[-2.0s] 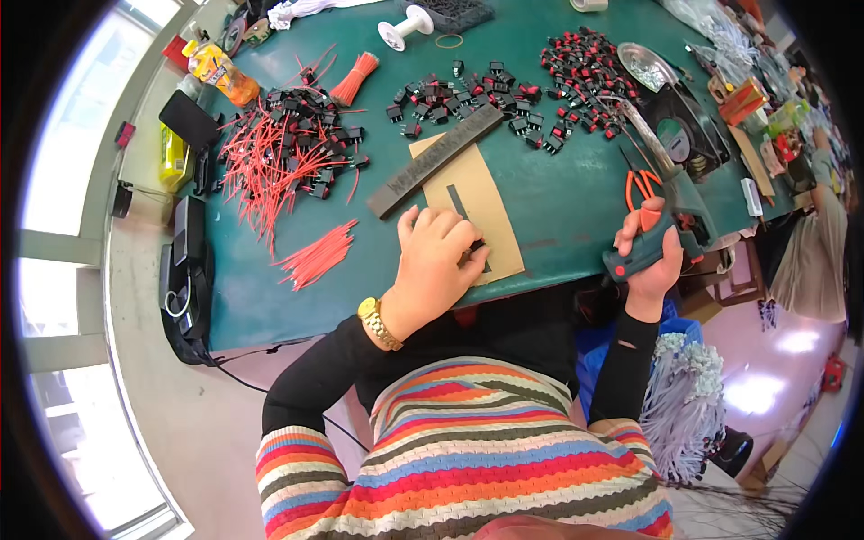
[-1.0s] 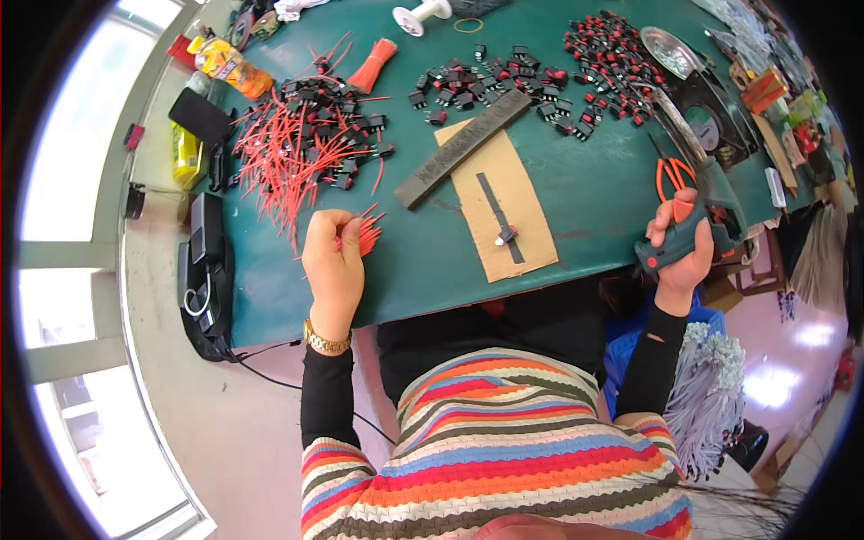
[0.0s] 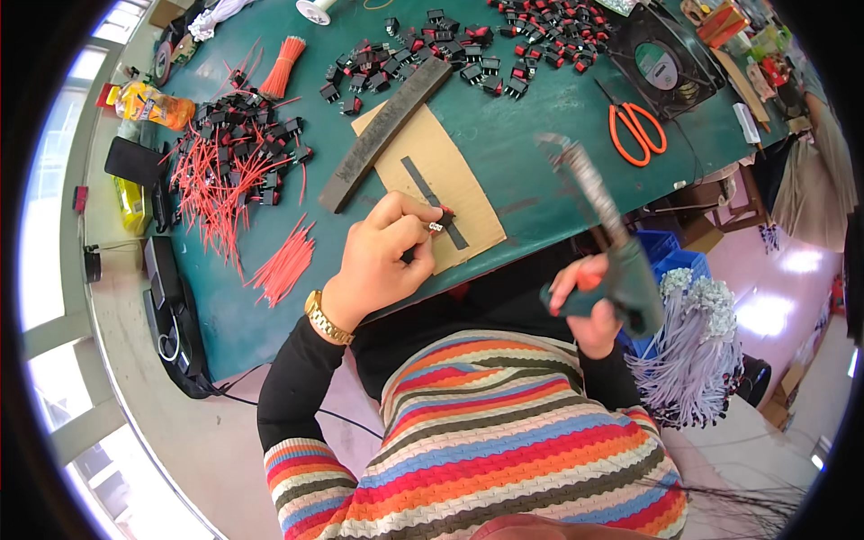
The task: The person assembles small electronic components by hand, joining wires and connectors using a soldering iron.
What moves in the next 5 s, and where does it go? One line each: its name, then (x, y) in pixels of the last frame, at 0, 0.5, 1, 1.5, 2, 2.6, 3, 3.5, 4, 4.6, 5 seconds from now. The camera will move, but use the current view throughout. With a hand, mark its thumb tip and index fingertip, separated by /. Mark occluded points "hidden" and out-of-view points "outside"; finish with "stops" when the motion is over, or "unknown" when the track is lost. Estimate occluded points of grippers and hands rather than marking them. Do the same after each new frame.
dark green soldering gun: (626, 270) (544, 323) (539, 327) (548, 337) (641, 261) (670, 131) (664, 122) (656, 115) stops
black and red rocker switch: (351, 105) (351, 105) (351, 105) (351, 105) (351, 105) (351, 105) (351, 105) (356, 111) (396, 152) (451, 212) (447, 212)
left hand: (420, 237)/(418, 244) (425, 236)/(420, 245) (423, 239)/(417, 246) (421, 242)/(417, 247) (424, 241)/(422, 246) (264, 176)/(261, 177) (219, 108)/(215, 100) (360, 120)/(352, 105) (445, 219)/(451, 206) (431, 230)/(438, 207) (292, 229)/(286, 226)
right hand: (603, 312)/(578, 267) (524, 352)/(518, 335) (517, 337)/(515, 331) (526, 346)/(524, 335) (628, 306)/(587, 263) (677, 159)/(629, 134) (673, 152)/(627, 130) (668, 148)/(622, 128) stops

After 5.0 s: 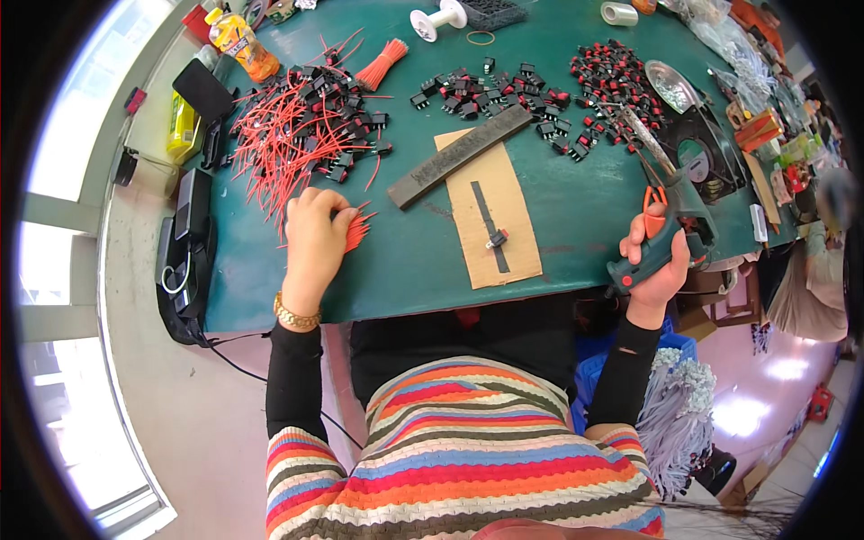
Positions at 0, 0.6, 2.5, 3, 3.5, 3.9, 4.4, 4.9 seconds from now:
dark green soldering gun: (684, 200) (685, 201) (554, 365) (553, 357) (549, 360) (561, 372) (585, 358) (693, 219)
short red wire: hidden (446, 230) (480, 246) (479, 246) (479, 248) (482, 245) (484, 246) (455, 223)
left hand: (346, 210)/(342, 206) (434, 235)/(437, 228) (466, 254)/(465, 258) (467, 255)/(466, 260) (467, 255)/(466, 260) (471, 255)/(470, 256) stops
right hand: (685, 231)/(650, 206) (683, 232)/(649, 208) (524, 373)/(528, 363) (526, 383)/(527, 358) (519, 386)/(525, 361) (524, 382)/(528, 366) (557, 382)/(550, 359) (688, 248)/(659, 223)

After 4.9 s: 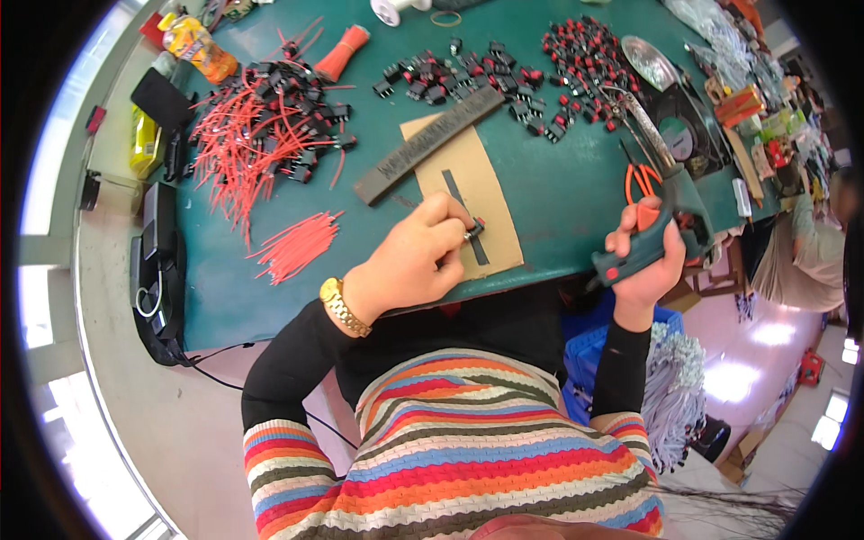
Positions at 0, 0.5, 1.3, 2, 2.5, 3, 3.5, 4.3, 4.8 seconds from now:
dark green soldering gun: (682, 196) (675, 171) (668, 162) (668, 162) (680, 176) stops
black and red rocker switch: (474, 229) (311, 108) hidden hidden hidden hidden hidden hidden hidden
black and red rocker switch: (383, 89) (383, 89) (400, 74) (476, 216) (478, 232) stops
left hand: (453, 246)/(454, 248) (295, 138)/(290, 137) (396, 84)/(391, 72) (474, 227)/(478, 214) (476, 242)/(469, 233) (476, 244)/(465, 241) (316, 222)/(307, 211) (444, 258)/(456, 247) (443, 279)/(441, 272)
right hand: (677, 227)/(646, 201) (672, 198)/(646, 176) (665, 191)/(640, 171) (667, 187)/(638, 166) (677, 203)/(650, 181) stops

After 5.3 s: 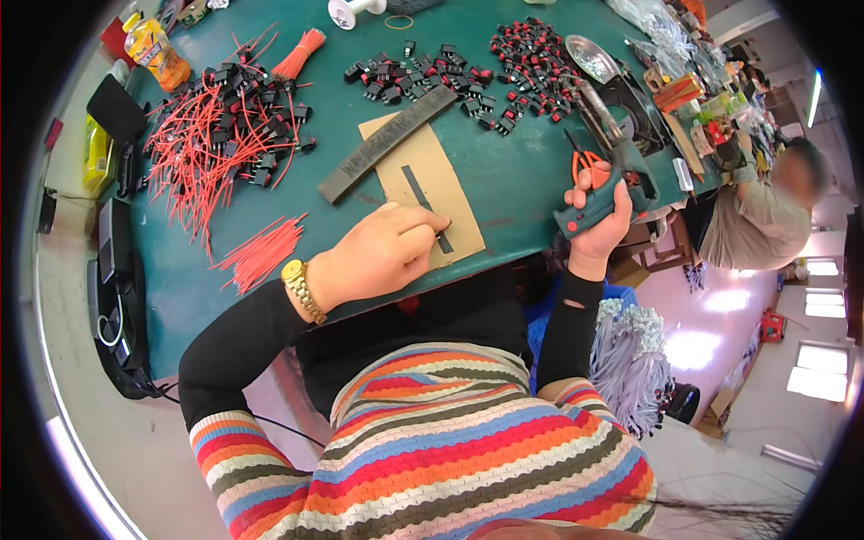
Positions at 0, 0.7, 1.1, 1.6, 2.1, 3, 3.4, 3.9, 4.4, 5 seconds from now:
dark green soldering gun: (628, 159) (534, 332) (517, 330) (514, 329) (514, 331) (583, 282) (626, 155) (631, 162) (625, 162) (622, 153)
left hand: (422, 243)/(421, 250) (414, 245)/(412, 247) (415, 243)/(411, 244) (415, 243)/(413, 245) (416, 242)/(414, 246) (416, 237)/(416, 239) (428, 248)/(424, 248) (253, 108)/(246, 107) (341, 77)/(341, 63) (437, 229)/(440, 220)
right hand: (625, 185)/(599, 164) (511, 360)/(502, 332) (495, 353)/(487, 335) (492, 352)/(483, 338) (489, 352)/(483, 338) (561, 314)/(544, 281) (631, 179)/(603, 162) (629, 185)/(605, 167) (624, 184)/(597, 168) (623, 179)/(592, 162)

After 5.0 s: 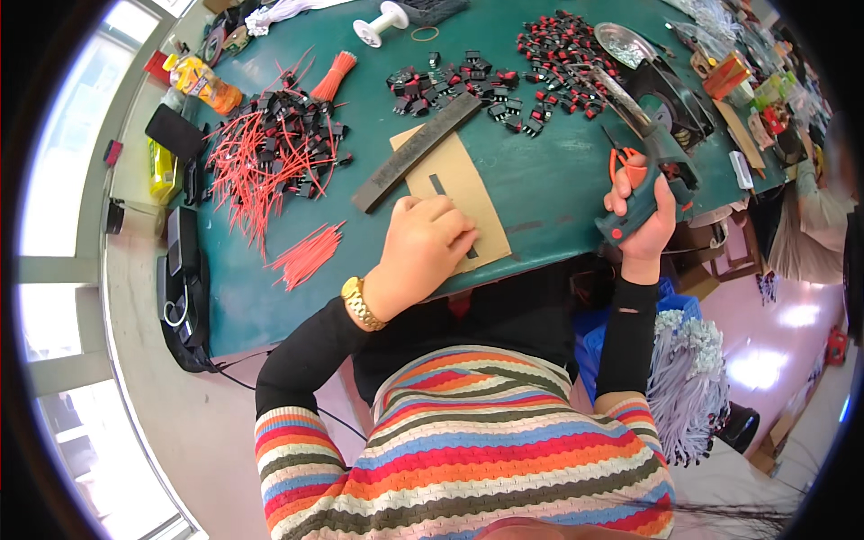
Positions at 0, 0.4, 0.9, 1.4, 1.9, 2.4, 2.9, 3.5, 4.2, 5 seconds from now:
dark green soldering gun: (663, 148) (668, 152) (665, 149) (659, 149) (638, 279) (536, 347) (530, 342) (527, 346) (535, 351) (539, 352)
black and red rocker switch: (386, 88) (386, 88) (386, 88) (386, 88) (386, 88) (386, 88) (386, 88) (467, 233) stops
short red wire: hidden hidden hidden (416, 213) (449, 229) (452, 231) (451, 231) (452, 233) stops
left hand: (470, 234)/(470, 226) (383, 215)/(369, 188) (322, 227)/(317, 231) (447, 245)/(442, 247) stops
right hand: (666, 178)/(632, 160) (671, 181)/(638, 160) (668, 180)/(634, 159) (664, 177)/(633, 160) (611, 312)/(593, 270) (520, 355)/(519, 346) (512, 354)/(514, 340) (510, 351)/(513, 344) (509, 369)/(514, 342) (519, 346)/(520, 351)

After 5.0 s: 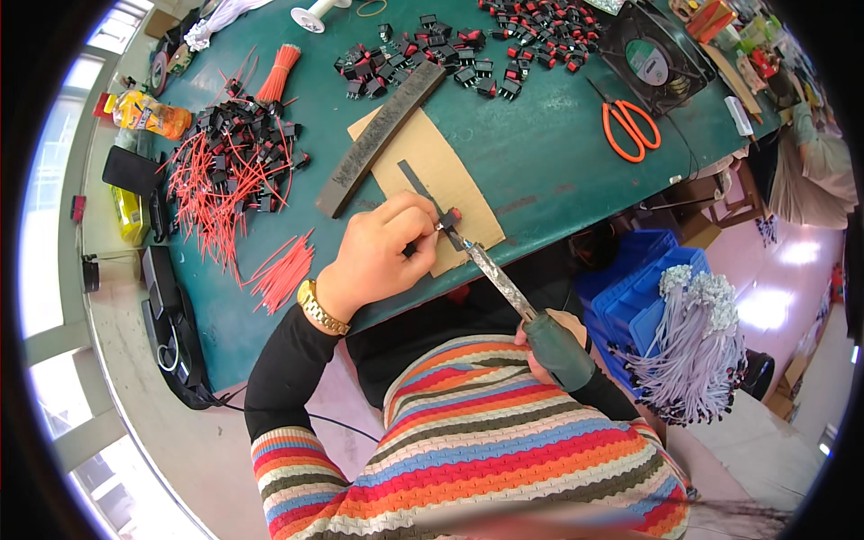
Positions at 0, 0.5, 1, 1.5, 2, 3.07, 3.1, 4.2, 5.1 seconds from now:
dark green soldering gun: (548, 336) (554, 340) (568, 337) (549, 335) (537, 330) (538, 334) (538, 333) (659, 240) (655, 111)
left hand: (428, 235)/(422, 236) (426, 231)/(423, 230) (419, 242)/(412, 248) (429, 231)/(420, 240) (429, 233)/(420, 240) (428, 235)/(422, 243) (429, 235)/(422, 243) (426, 233)/(424, 240) (299, 114)/(290, 112)
right hand: (526, 333)/(527, 337) (525, 349)/(530, 334) (533, 353)/(537, 330) (520, 349)/(524, 334) (515, 336)/(518, 332) (515, 336)/(518, 331) (515, 338)/(518, 333) (632, 282)/(607, 236) (654, 146)/(619, 129)

